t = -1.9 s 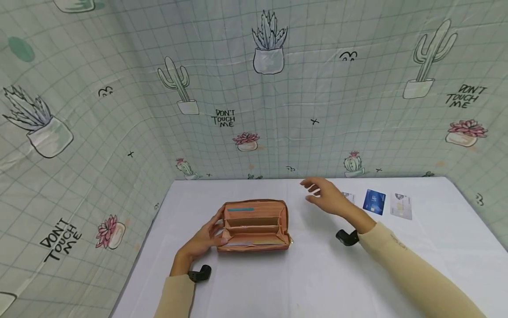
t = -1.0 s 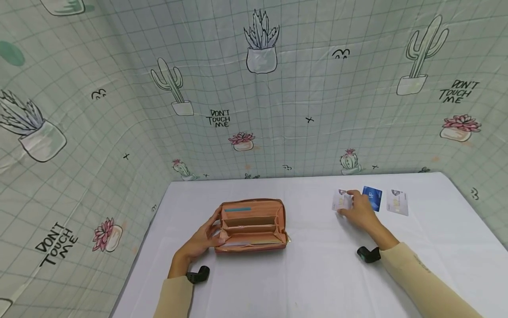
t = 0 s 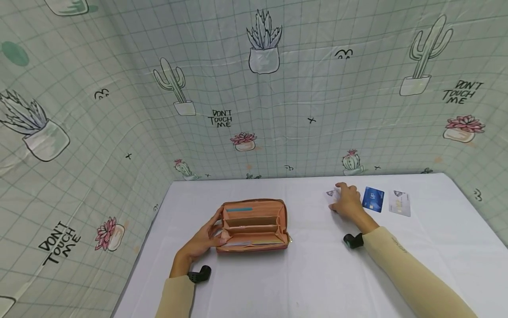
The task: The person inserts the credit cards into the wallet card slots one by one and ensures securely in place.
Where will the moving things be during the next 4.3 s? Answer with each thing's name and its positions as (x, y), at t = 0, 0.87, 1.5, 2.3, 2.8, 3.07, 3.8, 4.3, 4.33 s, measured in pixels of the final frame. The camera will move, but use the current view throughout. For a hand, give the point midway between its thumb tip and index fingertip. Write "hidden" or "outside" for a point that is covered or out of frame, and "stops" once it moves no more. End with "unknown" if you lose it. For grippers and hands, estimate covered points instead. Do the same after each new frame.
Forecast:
silver-white credit card: (334, 197) (333, 211) (315, 200) (276, 195) (271, 194) (269, 195) (265, 202) stops
right hand: (335, 195) (332, 200) (317, 189) (279, 184) (273, 184) (271, 186) (262, 195) (260, 198) (260, 199)

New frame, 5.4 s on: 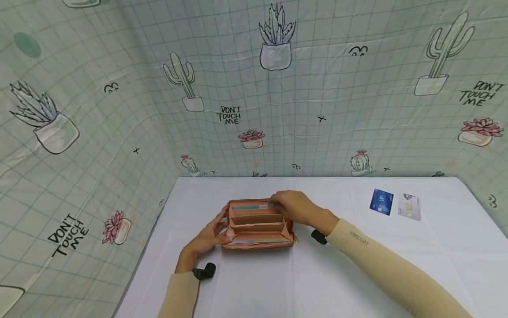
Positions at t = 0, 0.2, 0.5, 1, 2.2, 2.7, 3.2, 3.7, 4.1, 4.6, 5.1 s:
blue credit card: (382, 201) (382, 201) (382, 201) (382, 201) (381, 200) (374, 198) (368, 199) (365, 205) (352, 202) (314, 198) (281, 197)
right hand: (273, 205) (275, 205) (276, 204) (304, 197) (382, 199) (375, 196) (373, 200) (369, 200) (353, 195) (320, 192) (287, 189)

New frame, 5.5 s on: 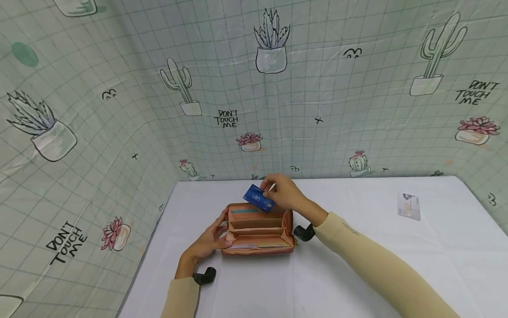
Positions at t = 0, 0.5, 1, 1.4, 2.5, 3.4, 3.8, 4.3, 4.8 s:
blue credit card: (259, 198) (250, 202) (248, 204) (246, 206) (244, 207) stops
right hand: (265, 192) (255, 197) (254, 198) (251, 200) (246, 202) (247, 205) stops

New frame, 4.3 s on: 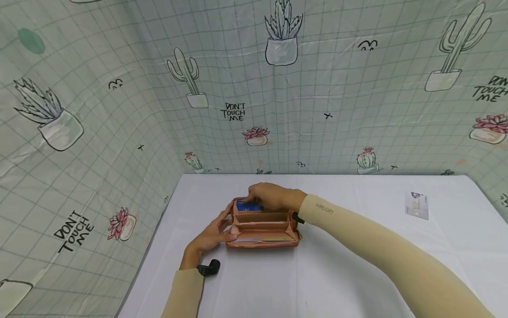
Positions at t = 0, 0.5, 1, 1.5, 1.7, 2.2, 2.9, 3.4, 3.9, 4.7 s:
silver-white credit card: (417, 205) (417, 205) (417, 205) (417, 205) (417, 205) (417, 205) (417, 205) (417, 205) (422, 202) (407, 200)
right hand: (250, 202) (251, 203) (251, 206) (252, 205) (252, 205) (270, 197) (365, 190) (412, 195) (422, 201) (410, 201)

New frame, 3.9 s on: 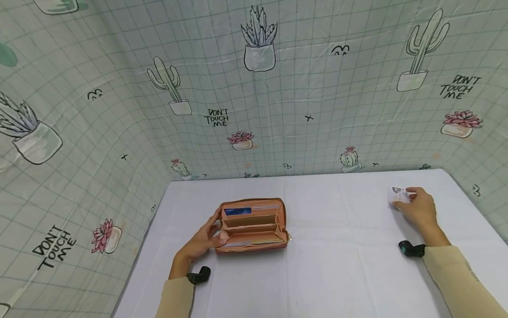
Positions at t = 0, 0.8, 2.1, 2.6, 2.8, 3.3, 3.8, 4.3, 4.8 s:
silver-white credit card: (398, 196) (385, 195) (367, 196) (338, 196) (326, 197) (303, 194) (279, 192) (266, 196) (266, 198)
right hand: (402, 196) (391, 196) (373, 189) (345, 191) (334, 193) (312, 190) (288, 187) (274, 191) (273, 193)

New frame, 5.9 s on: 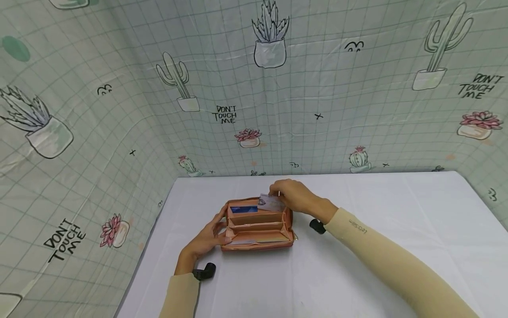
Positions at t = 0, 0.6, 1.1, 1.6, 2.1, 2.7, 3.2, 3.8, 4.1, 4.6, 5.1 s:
right hand: (275, 197) (273, 198) (273, 199) (273, 201) (273, 205) stops

